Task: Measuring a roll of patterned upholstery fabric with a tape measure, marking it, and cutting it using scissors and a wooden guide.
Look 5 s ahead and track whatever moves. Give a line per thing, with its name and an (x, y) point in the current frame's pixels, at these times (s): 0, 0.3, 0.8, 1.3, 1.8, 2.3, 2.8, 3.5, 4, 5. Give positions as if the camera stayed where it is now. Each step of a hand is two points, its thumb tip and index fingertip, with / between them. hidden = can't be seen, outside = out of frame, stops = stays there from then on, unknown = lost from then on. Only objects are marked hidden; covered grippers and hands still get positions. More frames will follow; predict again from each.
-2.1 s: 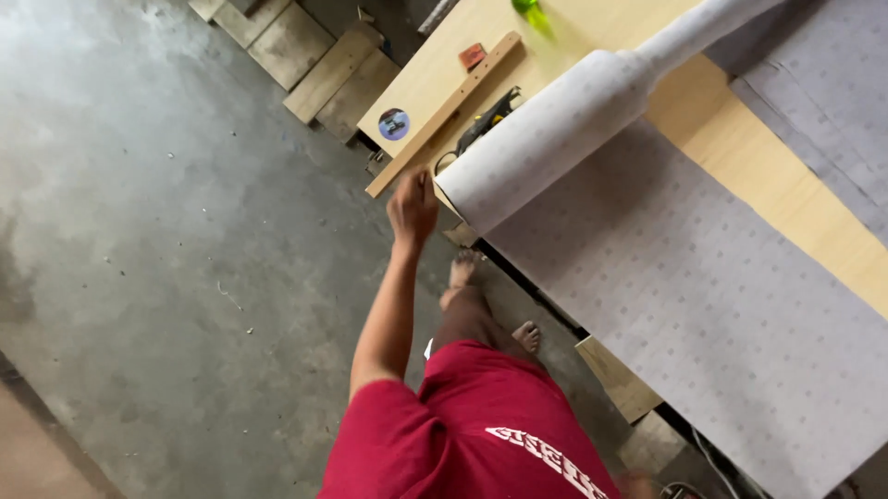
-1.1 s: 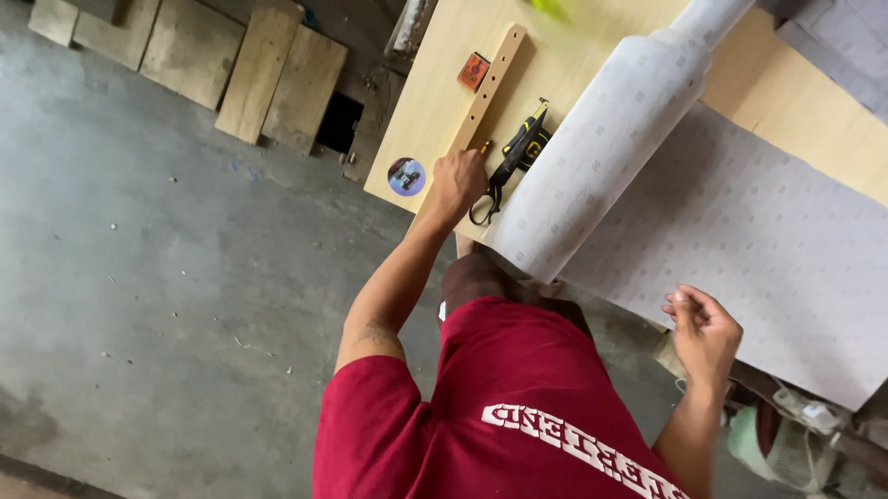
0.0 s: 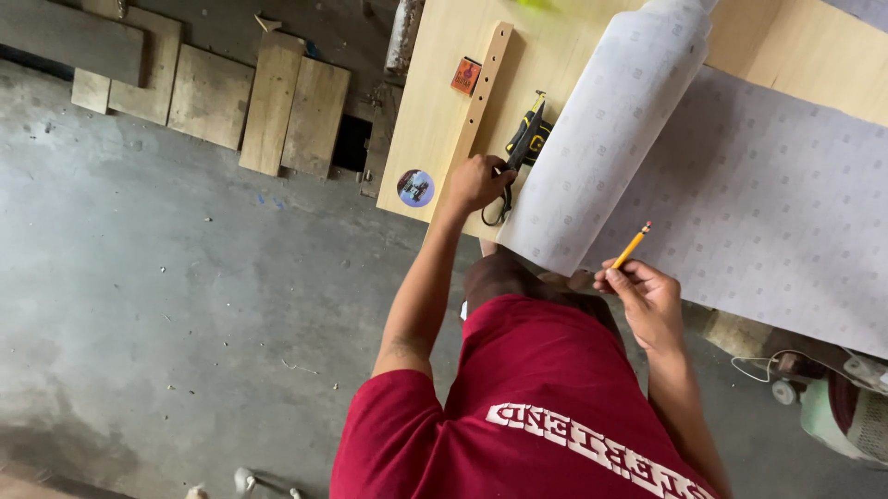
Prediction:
yellow pencil: (629, 249) (648, 247) (650, 247) (667, 257) (691, 282) (741, 348) outside outside (832, 398) (853, 343)
black scissors: (511, 169) (463, 153) (426, 148) (435, 146) stops
black and yellow tape measure: (531, 141) (531, 141) (531, 141) (532, 140) (535, 111) (677, 372) (815, 455) (746, 406) (677, 340) (678, 314)
left hand: (512, 176)/(507, 172) (466, 155)/(460, 157) (427, 156)/(413, 152) (512, 168)/(547, 116) (522, 138)/(546, 74) (686, 331)/(678, 350) (774, 462)/(758, 410) (640, 332)/(616, 335) (639, 295)/(615, 296) (676, 275)/(646, 281)
right hand: (609, 269)/(603, 265) (625, 266)/(620, 261) (631, 265)/(625, 261) (644, 274)/(639, 269) (666, 297)/(672, 281) (711, 345)/(718, 376) outside/(880, 464) outside (839, 391)/(809, 395) (842, 328)/(833, 353)

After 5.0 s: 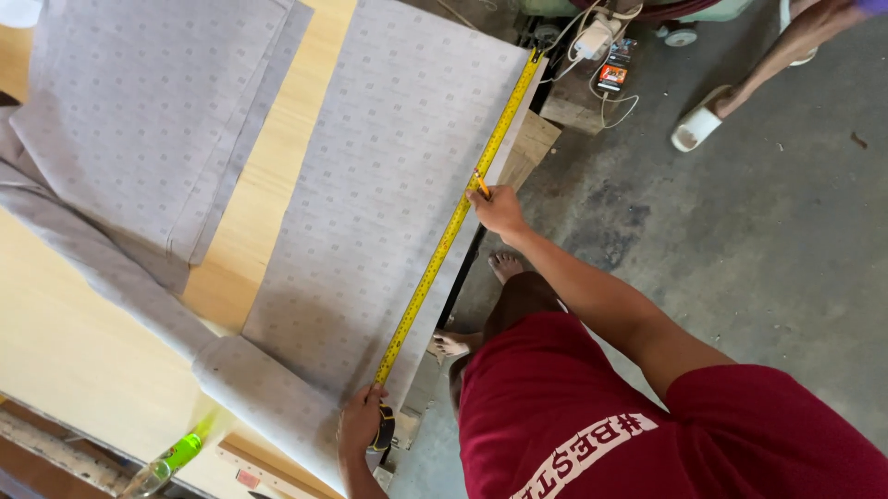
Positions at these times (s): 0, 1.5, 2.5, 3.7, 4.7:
yellow pencil: (481, 186) (563, 56) (504, 184) hidden hidden
black and yellow tape measure: (382, 427) (434, 460) (400, 420) (465, 456) (428, 327)
left hand: (374, 386)/(387, 396) (420, 423)/(435, 430) (399, 388)/(409, 404) (429, 450)/(426, 440) (421, 309)/(413, 301)
right hand: (468, 192)/(488, 209) (537, 62)/(537, 61) (483, 191)/(497, 209) (366, 233)/(360, 262) unknown

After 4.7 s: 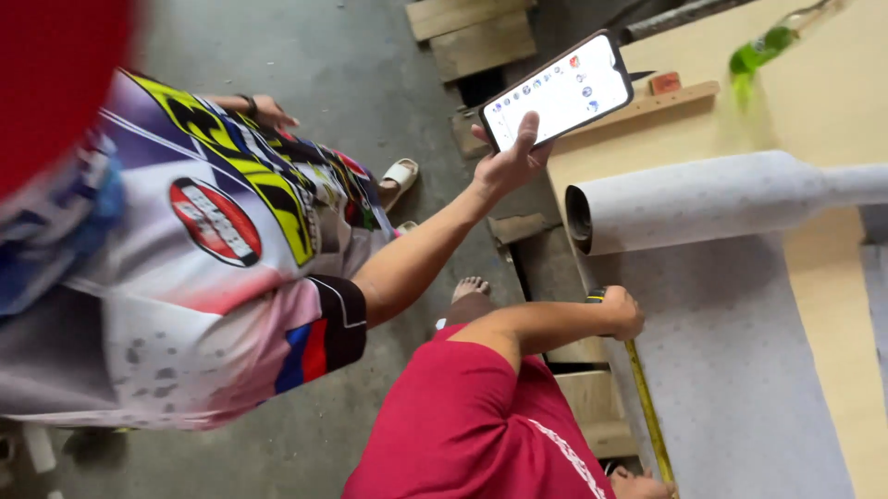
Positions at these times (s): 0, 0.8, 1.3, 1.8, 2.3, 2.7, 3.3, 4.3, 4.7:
black and yellow tape measure: (598, 305) (580, 356) (547, 362) (529, 369) (525, 372) (519, 367) (520, 366) (513, 364) (510, 366)
left hand: (625, 325)/(631, 319) (605, 360)/(599, 365) (576, 374)/(564, 373) (561, 370)/(557, 355) (552, 386)/(562, 350) (551, 384)/(547, 366) (551, 380)/(552, 359) (547, 379)/(533, 372) (541, 382)/(529, 380)

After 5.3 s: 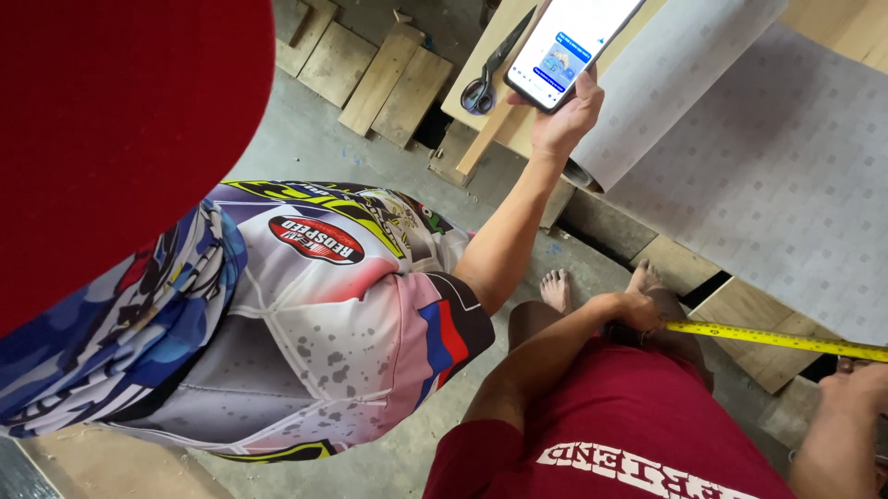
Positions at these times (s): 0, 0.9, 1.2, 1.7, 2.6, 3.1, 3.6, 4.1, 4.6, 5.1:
right hand: (882, 355)/(885, 340) outside/(884, 346) (887, 347)/(883, 343) outside/(884, 355) outside/(878, 345) outside/(885, 353) outside/(874, 342) outside/(880, 341) outside outside/(882, 339)

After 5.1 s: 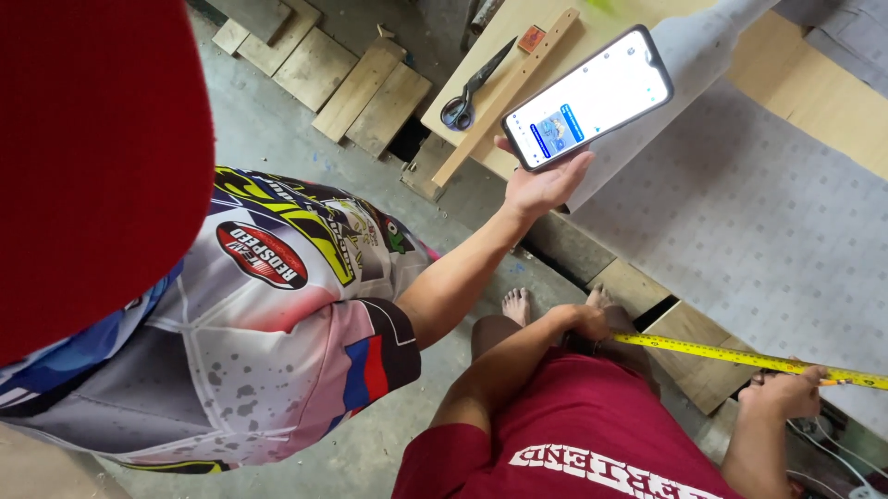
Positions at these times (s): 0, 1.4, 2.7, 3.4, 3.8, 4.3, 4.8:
yellow pencil: (828, 383) (831, 400) (823, 391) (808, 372) (807, 357) hidden hidden
black and yellow tape measure: (583, 340) (591, 342) (584, 333) (583, 319) (576, 318) (580, 277) (554, 243)
left hand: (609, 336)/(596, 342) (524, 159)/(574, 112) (611, 333)/(604, 339) (606, 322)/(602, 316) (605, 319)/(598, 314) (610, 271)/(600, 262) (580, 238)/(569, 241)
right hand: (823, 365)/(799, 367) (822, 383)/(799, 382) (816, 375)/(799, 380) (801, 358)/(781, 362) (793, 344)/(784, 350) unknown

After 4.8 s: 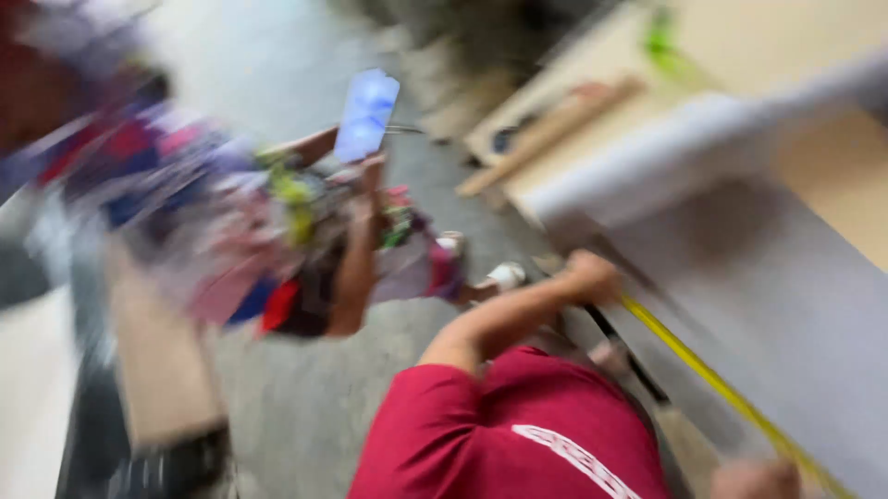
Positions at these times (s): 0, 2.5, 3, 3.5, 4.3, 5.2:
yellow pencil: hidden hidden hidden hidden (734, 396) (731, 424)
black and yellow tape measure: (597, 288) (659, 316) (656, 311) (652, 315) (636, 322) (643, 322)
left hand: (609, 290)/(602, 289) (684, 338)/(690, 326) (681, 341)/(690, 324) (668, 307)/(678, 308) (645, 328)/(639, 329) (642, 326)/(634, 326)

